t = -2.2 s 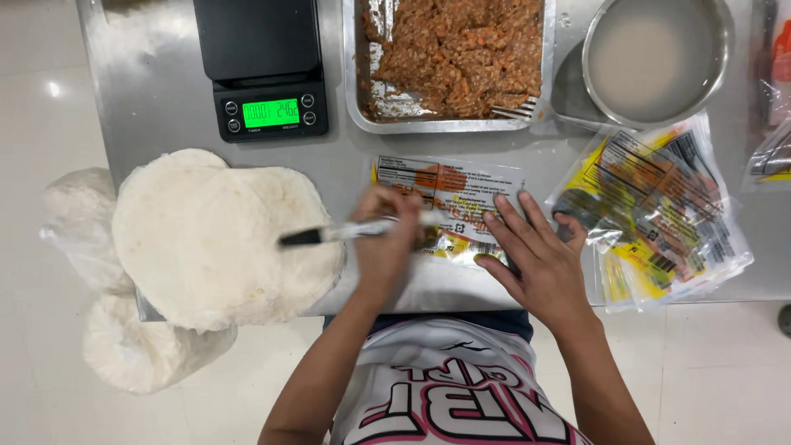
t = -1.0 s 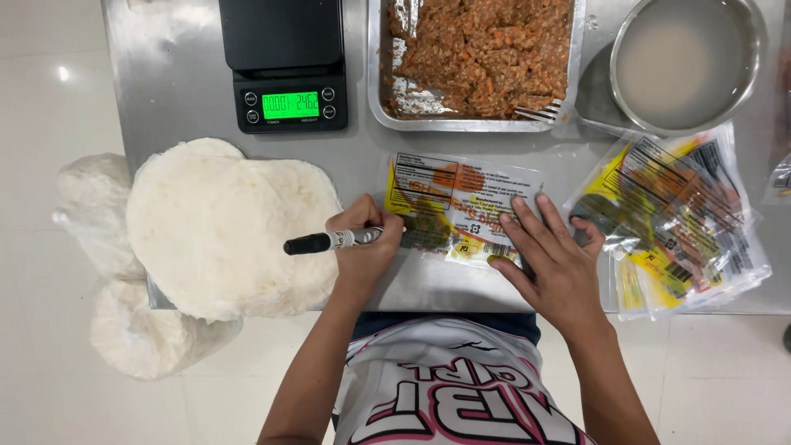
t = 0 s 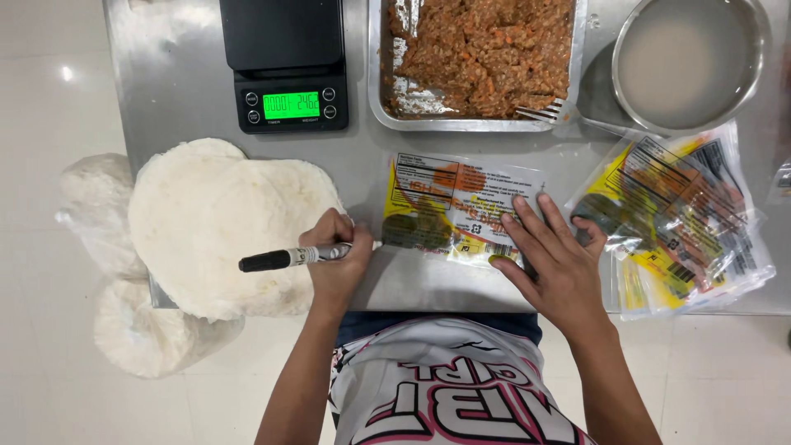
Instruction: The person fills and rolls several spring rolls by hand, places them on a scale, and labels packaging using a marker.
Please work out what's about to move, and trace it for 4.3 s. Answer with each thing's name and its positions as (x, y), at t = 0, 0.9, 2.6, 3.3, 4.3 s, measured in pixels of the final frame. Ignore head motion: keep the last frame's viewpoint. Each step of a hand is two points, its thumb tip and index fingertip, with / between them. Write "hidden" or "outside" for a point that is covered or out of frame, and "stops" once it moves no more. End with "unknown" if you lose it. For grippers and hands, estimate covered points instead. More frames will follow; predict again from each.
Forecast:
black and white marker: (309, 255) (286, 260) hidden (778, 114) (778, 114)
printed clear plastic bag: (462, 211) (664, 224) stops
left hand: (364, 222)/(348, 244) (327, 197)/(330, 193) (351, 278)/(336, 248) (323, 269)/(328, 269) (289, 231)/(284, 238)
right hand: (493, 258)/(502, 219) (711, 282)/(729, 256) unknown

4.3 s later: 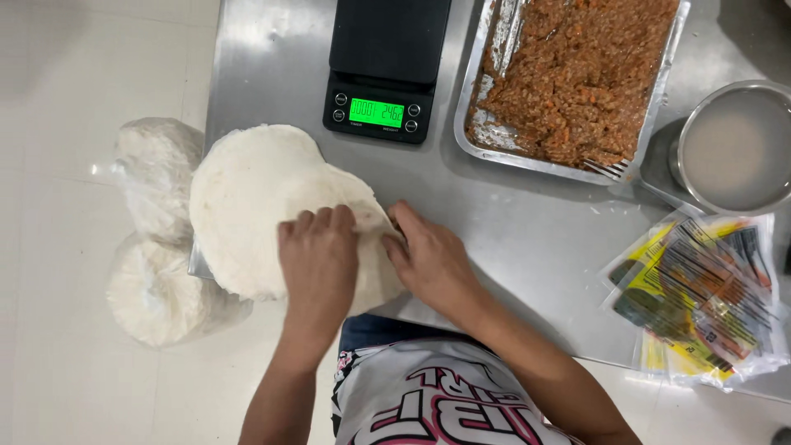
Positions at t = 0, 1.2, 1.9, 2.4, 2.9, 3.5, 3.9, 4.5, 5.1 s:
metal fork: (650, 188) (650, 188) (650, 188) (650, 188) (640, 187) (621, 150) (649, 170) (597, 232) (568, 279)
thin white spring roll wrapper: (331, 241) (299, 233) (309, 270) (549, 331) (515, 245) stops
dollop of meat filling: hidden hidden hidden hidden hidden hidden (606, 150) (553, 212) (510, 266)
left hand: (351, 228)/(346, 234) (241, 188)/(223, 180) (306, 277)/(326, 257) (480, 320)/(462, 318) (542, 259)/(547, 205) (520, 158)/(515, 158) (518, 155)/(515, 155) (510, 277)/(506, 269) (430, 289)/(458, 275)
right hand: (387, 242)/(388, 223) (330, 279)/(324, 224) (406, 299)/(447, 182) (595, 333)/(596, 298) (651, 196)/(657, 181) (618, 151)/(620, 141) (686, 192)/(661, 168) (623, 259)/(601, 229) (592, 301)/(572, 275)

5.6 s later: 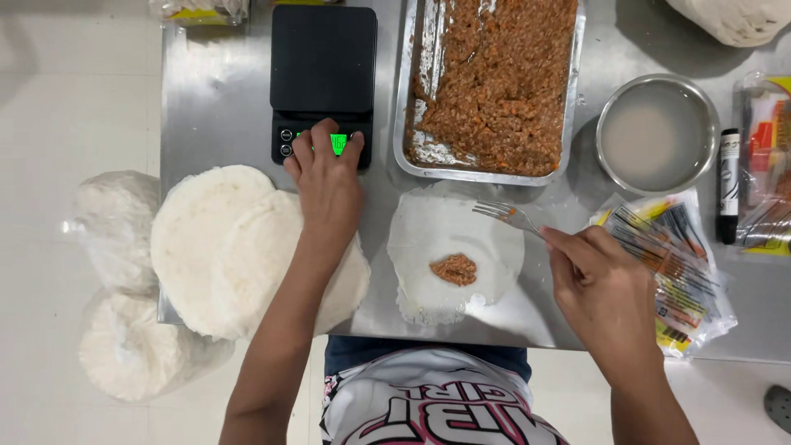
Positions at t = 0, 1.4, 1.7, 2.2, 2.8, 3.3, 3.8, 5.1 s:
metal fork: (538, 230) (580, 181) stops
thin white spring roll wrapper: (455, 253) (449, 226) (455, 222) (443, 224) (464, 225) (453, 260) (448, 257) (449, 247)
left hand: (346, 158)/(358, 137) (477, 268)/(466, 258) (466, 254)/(470, 245) (435, 242)/(445, 235) (466, 264)/(471, 257) (433, 300)/(452, 278) (436, 302)/(450, 273) (432, 280)/(441, 267)
right hand: (557, 245)/(543, 232) (485, 240)/(478, 227) (498, 269)/(496, 245) (474, 262)/(461, 244) (480, 237)/(475, 217) (633, 139)/(654, 126) (455, 262)/(454, 214) (463, 281)/(460, 267)

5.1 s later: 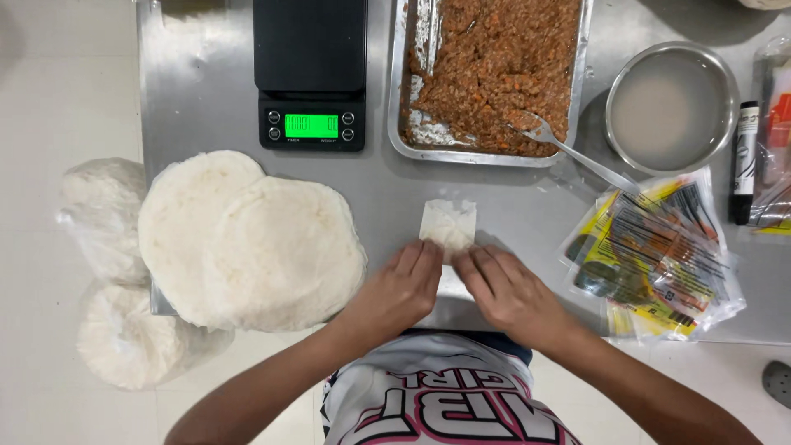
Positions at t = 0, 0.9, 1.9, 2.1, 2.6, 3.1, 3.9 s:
thin white spring roll wrapper: (447, 235) (445, 236) (440, 229) (442, 228) (445, 231) (445, 217) hidden
left hand: (429, 269)/(439, 255) (437, 267)/(444, 256) (434, 256)/(446, 248) (427, 244)/(441, 224) (423, 236)/(433, 215) (429, 223)/(434, 184) outside
right hand: (462, 270)/(459, 256) (461, 258)/(454, 243) (454, 250)/(449, 240) (459, 242)/(451, 224) (458, 239)/(456, 222) (458, 227)/(452, 191) (489, 209)/(486, 191)

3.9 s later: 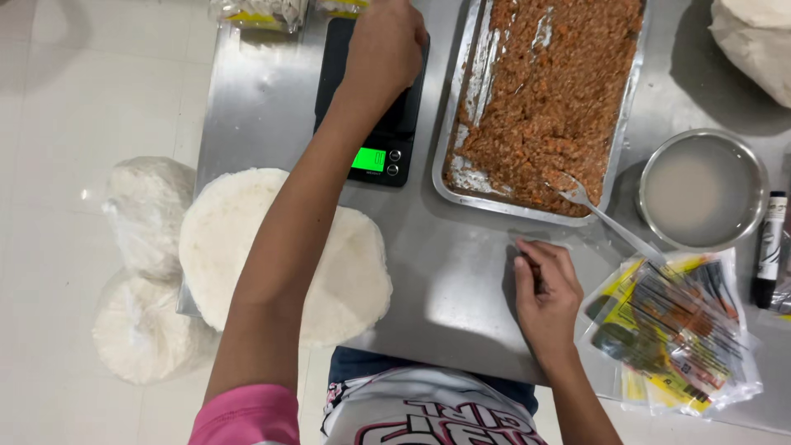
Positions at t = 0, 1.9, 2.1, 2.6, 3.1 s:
metal fork: (614, 226) (614, 226) (614, 226) (621, 217) (574, 186)
thin white spring roll wrapper: (321, 274) (346, 312) (495, 357) (486, 282) (487, 284)
left hand: (403, 33)/(414, 42) (384, 355)/(401, 333) (442, 323)/(447, 302) (512, 283)/(510, 240) (482, 197)/(482, 190)
right hand: (522, 258)/(520, 240) (403, 339)/(431, 261) (537, 325)/(543, 325) (632, 231)/(621, 214) (596, 203)/(559, 187)

